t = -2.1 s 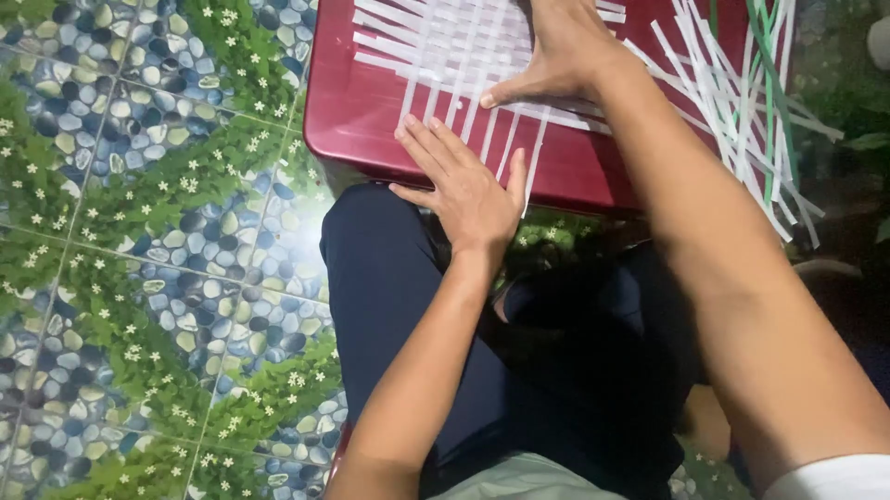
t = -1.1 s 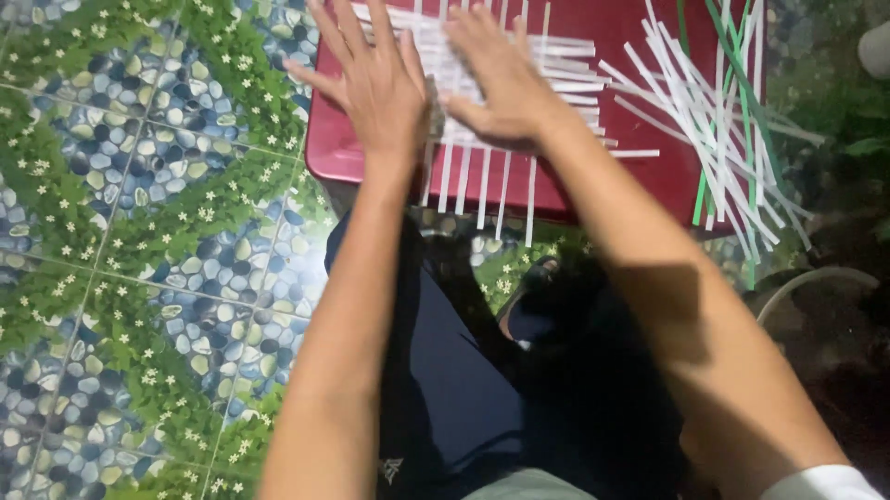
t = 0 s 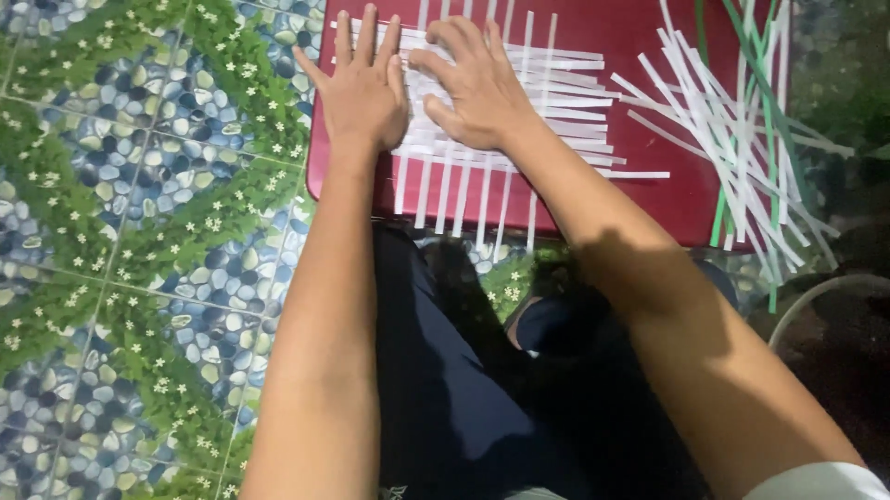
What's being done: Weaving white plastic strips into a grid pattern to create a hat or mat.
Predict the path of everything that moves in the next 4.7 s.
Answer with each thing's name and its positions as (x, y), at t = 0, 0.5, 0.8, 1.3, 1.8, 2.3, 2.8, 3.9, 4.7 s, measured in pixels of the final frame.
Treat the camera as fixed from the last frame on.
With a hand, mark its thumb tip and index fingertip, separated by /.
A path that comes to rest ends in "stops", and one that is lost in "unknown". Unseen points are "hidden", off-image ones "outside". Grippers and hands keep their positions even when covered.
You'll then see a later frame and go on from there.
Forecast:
left hand: (398, 58)/(396, 14) (398, 58)/(395, 13) (396, 59)/(396, 17) (397, 59)/(397, 15) (419, 65)/(397, 13) (425, 71)/(399, 13) (423, 71)/(397, 14) (402, 59)/(398, 12) (399, 58)/(396, 9)
right hand: (427, 100)/(414, 64) (400, 150)/(418, 39) (395, 158)/(413, 26) (404, 174)/(412, 30) (400, 178)/(405, 22) (399, 183)/(401, 25) (403, 185)/(402, 27) (414, 154)/(408, 153) (446, 182)/(447, 111)

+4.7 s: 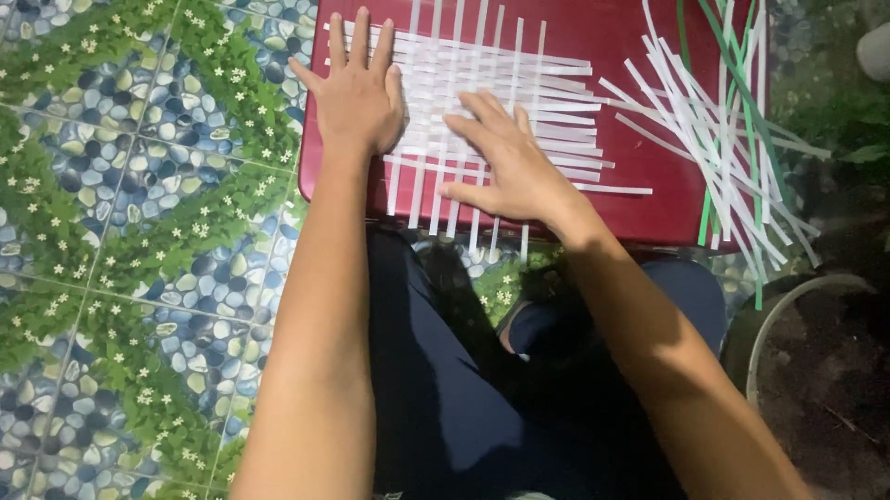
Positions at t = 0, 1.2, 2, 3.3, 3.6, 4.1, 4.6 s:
left hand: (393, 67)/(390, 18) (395, 67)/(389, 20) (394, 68)/(388, 20) (412, 71)/(393, 19) stops
right hand: (441, 189)/(442, 119) (491, 176)/(489, 58) (468, 183)/(474, 39) (537, 148)/(594, 35) (535, 197)/(557, 95) (536, 187)/(552, 56) (532, 187)/(539, 54)

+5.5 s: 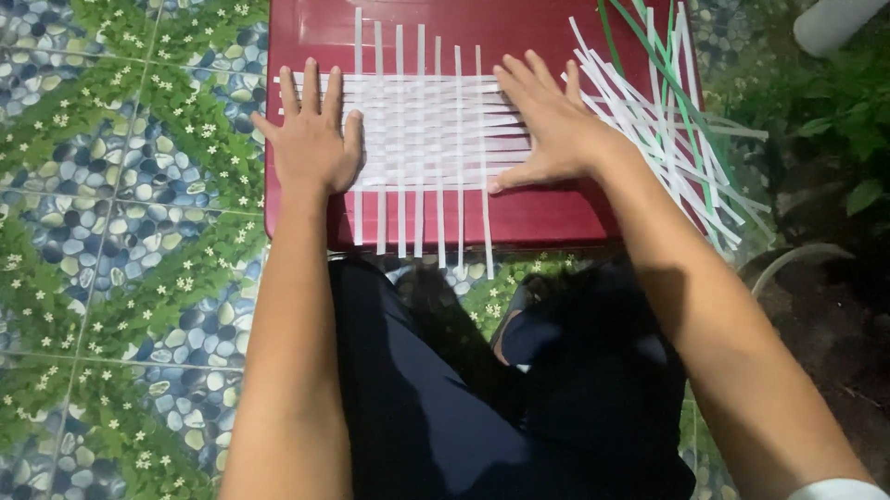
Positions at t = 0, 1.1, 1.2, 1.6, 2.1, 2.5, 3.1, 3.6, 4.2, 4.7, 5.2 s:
white plastic strip: (466, 186) (477, 194) (477, 212) stops
white plastic strip: hidden hidden hidden (636, 132) (626, 130) (645, 139) (603, 119) (557, 241) (630, 260) (605, 247) (609, 252)
left hand: (357, 110)/(337, 66) (359, 111)/(338, 67) (358, 113)/(337, 68) (359, 112)/(339, 67) (350, 113)/(316, 52) (437, 265)/(442, 314) (431, 268)/(457, 283) (458, 254)/(458, 266) (458, 256)/(480, 267) (499, 260)/(476, 279) (482, 257)/(469, 292)
right hand: (488, 196)/(495, 65) (468, 192)/(469, 189) (503, 183)/(496, 167) (646, 165)/(652, 148) (648, 167)/(650, 153) (662, 170)/(665, 153) (657, 164)/(654, 152) (608, 256)/(592, 245) (677, 276)/(657, 273) (634, 254)/(616, 254) (629, 256)/(615, 259)

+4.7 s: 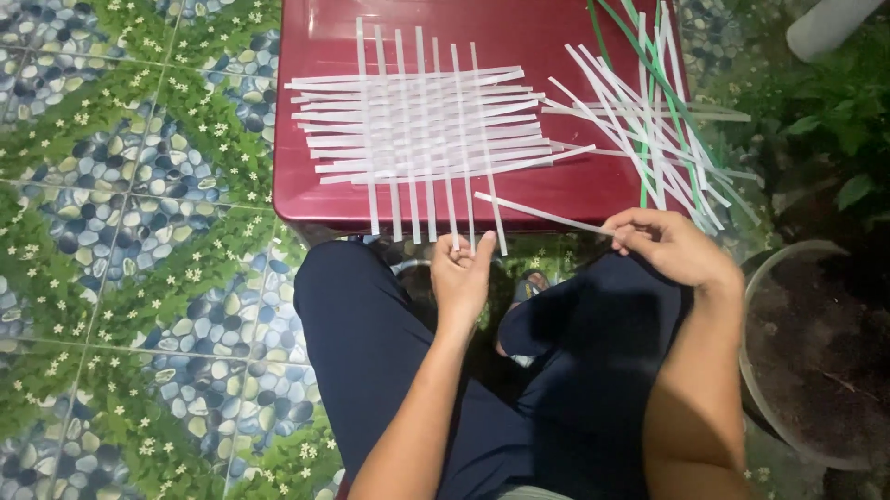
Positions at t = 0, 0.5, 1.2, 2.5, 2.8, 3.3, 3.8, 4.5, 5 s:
white plastic strip: (591, 228) (595, 233) (593, 232) (580, 242) (565, 238) (565, 235) (567, 235) (554, 235) (545, 232)
left hand: (489, 238)/(467, 256) (473, 235)/(460, 268) (472, 234)/(461, 263) (471, 245)/(460, 251) (414, 254)/(454, 265) (412, 240)/(438, 249) (437, 238)/(457, 254) (427, 244)/(446, 253) (388, 260)/(424, 264)
right hand: (618, 234)/(601, 234) (614, 236)/(601, 240) (609, 235)/(597, 238) (600, 247)/(582, 244) (588, 245)/(570, 237) (588, 241)/(567, 231) (586, 240)/(567, 230) (572, 239)/(553, 233) (566, 237)/(551, 231)

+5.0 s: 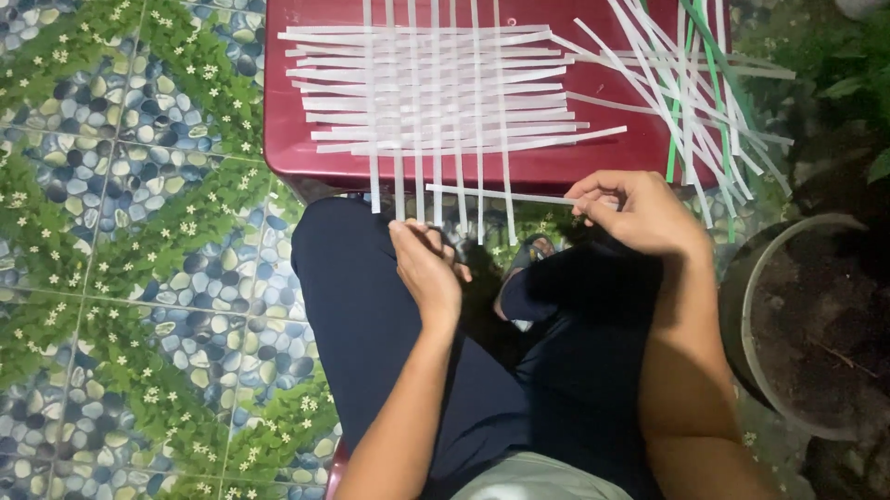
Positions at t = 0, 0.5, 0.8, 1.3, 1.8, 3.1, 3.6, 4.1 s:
white plastic strip: (563, 200) (562, 208) (562, 208) (563, 206) (557, 207) (522, 203) stops
left hand: (390, 225)/(429, 231) (393, 214)/(430, 247) (384, 219)/(428, 243) (384, 217)/(430, 244) (396, 216)/(431, 238) (364, 217)/(401, 235) (371, 188)/(380, 206) (376, 194)/(386, 202)
right hand: (586, 206)/(569, 199) (588, 215)/(571, 208) (585, 213)/(567, 206) (584, 212)/(567, 204) (578, 213)/(559, 205) (549, 215)/(534, 206) (541, 217)/(529, 208) (548, 215)/(536, 207)

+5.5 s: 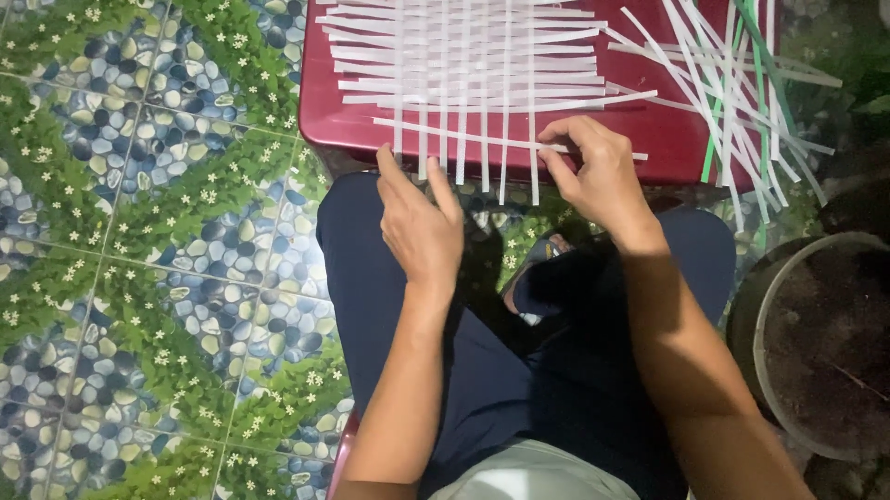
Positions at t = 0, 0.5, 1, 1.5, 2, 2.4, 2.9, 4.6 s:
white plastic strip: (509, 142) (508, 121) (508, 111) (505, 115) (505, 105) (504, 103) (506, 103) (499, 101)
left hand: (432, 165)/(387, 147) (563, 144)/(483, 102) (538, 150)/(462, 114) (539, 155)/(459, 116) stops
right hand: (544, 152)/(543, 140) (545, 130)/(549, 114) (540, 111)/(549, 113) (493, 132)/(505, 50) (491, 117)/outside (486, 108)/(495, 5) (490, 116)/(495, 4) (492, 110)/outside

